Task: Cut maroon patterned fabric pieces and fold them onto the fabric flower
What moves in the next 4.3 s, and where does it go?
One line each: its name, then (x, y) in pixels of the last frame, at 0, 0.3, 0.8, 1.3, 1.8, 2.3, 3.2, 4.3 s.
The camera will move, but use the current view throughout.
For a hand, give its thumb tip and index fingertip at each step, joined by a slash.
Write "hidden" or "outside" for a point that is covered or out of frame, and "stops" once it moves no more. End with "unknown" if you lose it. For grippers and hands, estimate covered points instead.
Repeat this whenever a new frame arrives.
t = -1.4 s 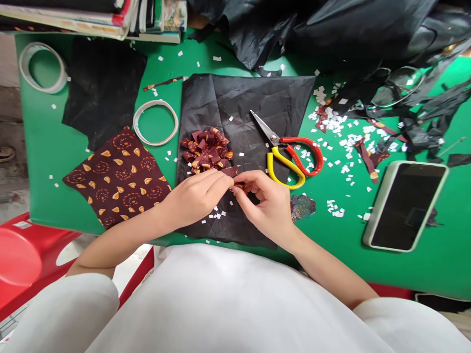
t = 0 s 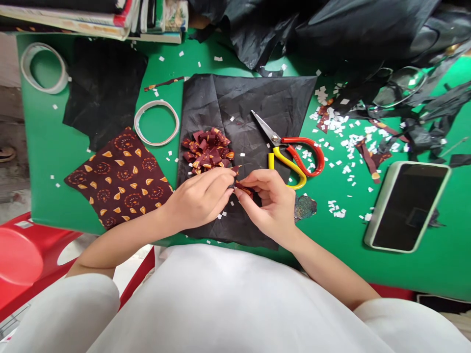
small maroon patterned fabric strip: (240, 187) (239, 189) (232, 197) (244, 195) stops
left hand: (228, 189)/(233, 185) (228, 185)/(229, 186) (226, 193)/(228, 197) (232, 193)/(228, 193) (228, 190)/(228, 189) (229, 191)/(230, 190) (230, 193)/(230, 194) (234, 197)/(233, 202)
right hand: (238, 191)/(244, 185) (235, 190)/(244, 182) (236, 198)/(227, 199) (241, 194)/(244, 199) (238, 194)/(238, 189) (235, 194)/(239, 200) (237, 194)/(241, 203) (241, 194)/(245, 206)

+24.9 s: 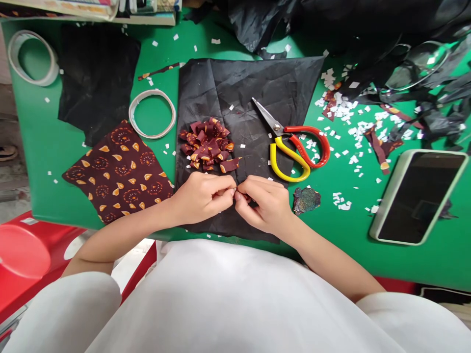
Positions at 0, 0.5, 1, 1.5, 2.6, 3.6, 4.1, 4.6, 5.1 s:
left hand: (230, 190)/(227, 198) (235, 188)/(233, 195) (234, 188)/(233, 190) (235, 191)/(234, 196) (236, 191)/(234, 198) (233, 191)/(230, 199) stops
right hand: (237, 192)/(242, 204) (242, 189)/(247, 203) (241, 188)/(247, 203) (242, 190)/(252, 205) (242, 193)/(252, 206) (240, 193)/(248, 206) stops

